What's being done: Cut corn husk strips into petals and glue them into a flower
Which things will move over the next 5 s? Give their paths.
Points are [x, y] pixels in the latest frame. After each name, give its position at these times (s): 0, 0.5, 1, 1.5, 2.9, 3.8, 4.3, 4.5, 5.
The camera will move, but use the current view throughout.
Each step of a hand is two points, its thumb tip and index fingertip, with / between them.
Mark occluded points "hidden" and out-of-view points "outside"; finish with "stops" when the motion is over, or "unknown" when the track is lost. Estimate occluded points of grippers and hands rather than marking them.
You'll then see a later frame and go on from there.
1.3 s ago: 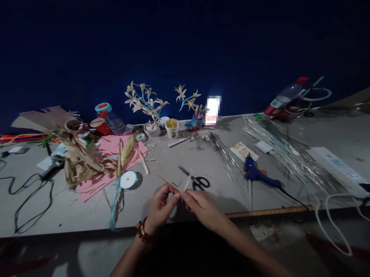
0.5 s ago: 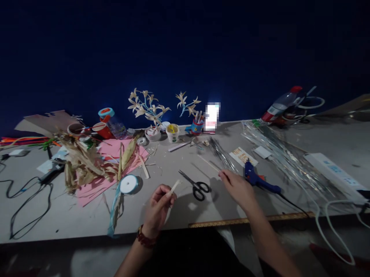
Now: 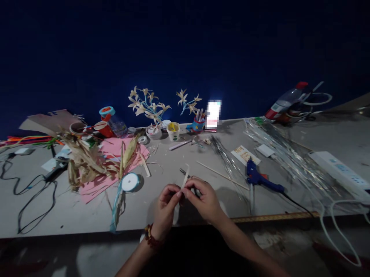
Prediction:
black-handled scissors: [193, 185] [193, 185] [195, 182] hidden hidden [195, 177] [184, 193] stops
small pale corn husk strip: [185, 180] [180, 184] [167, 179] [164, 176] [164, 176] [184, 193] [178, 183] stops
left hand: [178, 192]/[178, 193] [182, 195]/[179, 196] [171, 184]/[168, 186] [169, 180]/[166, 184] [171, 180]/[168, 183] [184, 193]/[183, 196] [177, 185]/[176, 190] stops
right hand: [183, 189]/[185, 195] [188, 198]/[189, 198] [206, 189]/[205, 188] unknown

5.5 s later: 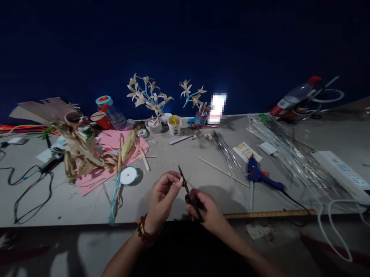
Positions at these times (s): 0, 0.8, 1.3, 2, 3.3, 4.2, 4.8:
black-handled scissors: [189, 193] [202, 188] [202, 180] [204, 179] [193, 198] [193, 197] [205, 174]
small pale corn husk strip: [181, 180] [182, 187] [189, 189] [184, 175] [183, 171] [180, 174] [190, 189]
left hand: [180, 182]/[180, 187] [182, 188]/[180, 193] [187, 189]/[187, 188] [185, 184]/[183, 188] [184, 185]/[181, 189] [183, 183]/[180, 188] [189, 194]/[185, 196]
right hand: [183, 206]/[192, 206] [191, 202]/[198, 196] [189, 195]/[193, 186] [189, 193]/[195, 186] [188, 212]/[199, 211] [190, 208]/[200, 211] [190, 193]/[194, 181]

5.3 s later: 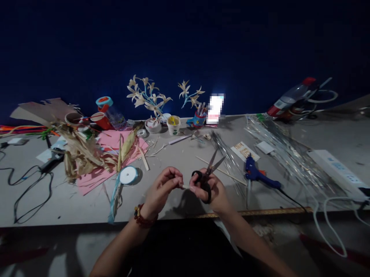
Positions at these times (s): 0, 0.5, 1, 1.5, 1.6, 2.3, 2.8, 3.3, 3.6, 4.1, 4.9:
black-handled scissors: [207, 175] [197, 182] [193, 192] [194, 192] [194, 192] [204, 178] [191, 188] [192, 193] [193, 194] [199, 177] [193, 182]
small pale corn husk strip: [183, 187] [179, 181] [176, 179] [176, 179] [176, 179] [186, 186] [185, 185] [185, 185] [185, 185] [180, 181] [183, 181]
left hand: [182, 181]/[182, 180] [181, 181]/[179, 183] [180, 180]/[176, 181] [181, 180]/[178, 182] [181, 180]/[177, 182] [190, 187]/[186, 190] [184, 183]/[182, 188] [185, 185]/[182, 189] [186, 185]/[182, 189] [182, 183]/[180, 185] [185, 180]/[183, 182]
right hand: [189, 189]/[194, 181] [193, 196]/[196, 190] [194, 212]/[200, 207] [194, 211]/[204, 207] [193, 212]/[204, 207] [189, 193]/[193, 185] [189, 207]/[200, 202] [190, 210]/[205, 205] [190, 210]/[206, 205] [200, 185]/[206, 183] [199, 182]/[201, 182]

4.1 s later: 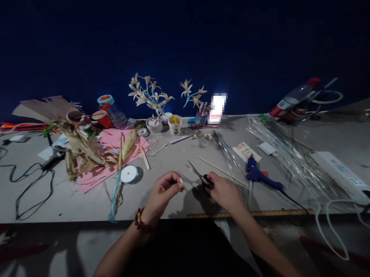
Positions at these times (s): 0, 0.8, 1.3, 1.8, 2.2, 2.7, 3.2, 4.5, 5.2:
black-handled scissors: [201, 177] [195, 183] stops
small pale corn husk strip: [181, 181] [184, 180] [186, 175] [188, 171] [190, 167] [185, 160] [191, 173] [193, 179] [193, 181]
left hand: [183, 183]/[181, 185] [186, 180]/[184, 182] [196, 183]/[194, 180] [199, 179]/[202, 179] [191, 167]/[192, 170] [184, 158]/[182, 161] [189, 174]/[188, 167] [189, 177]/[191, 180] [190, 178]/[191, 183]
right hand: [201, 185]/[207, 183] [200, 182]/[202, 182] [182, 204]/[178, 190] [148, 210]/[154, 207] [212, 162]/[209, 165] [194, 174]/[194, 165] [197, 172]/[194, 173] [199, 177]/[197, 180] [199, 180]/[197, 182]

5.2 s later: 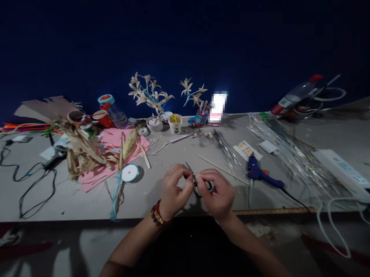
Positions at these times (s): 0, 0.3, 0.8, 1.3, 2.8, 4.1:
right hand: [199, 178]/[198, 180] [203, 175]/[201, 177] [196, 177]/[193, 178] [202, 178]/[197, 170] [197, 177]/[195, 180] [197, 178]/[195, 181]

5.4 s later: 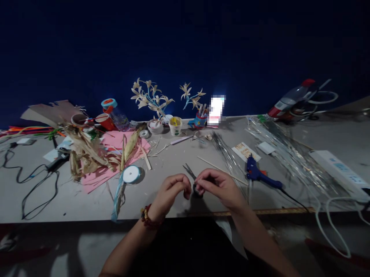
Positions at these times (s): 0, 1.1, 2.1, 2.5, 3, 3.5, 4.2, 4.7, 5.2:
small pale corn husk strip: [195, 185] [193, 188] [197, 188] [196, 187] [195, 137] hidden hidden hidden hidden
long flat corn husk strip: [147, 159] [147, 159] [147, 159] [147, 159] [147, 159] [147, 159] [147, 159] [147, 159] [150, 148]
left hand: [188, 182]/[189, 191] [190, 192]/[191, 187] [191, 188]/[194, 186] [184, 181]/[189, 183] [177, 175]/[181, 176] [174, 175]/[180, 175] [180, 178]/[183, 180] [142, 162]/[142, 163] [144, 160]/[145, 163]
right hand: [198, 180]/[197, 183] [200, 189]/[195, 190] [202, 186]/[200, 189] [199, 185]/[197, 188] [197, 141]/[196, 142] [187, 120]/[188, 115] [201, 188]/[195, 181] stops

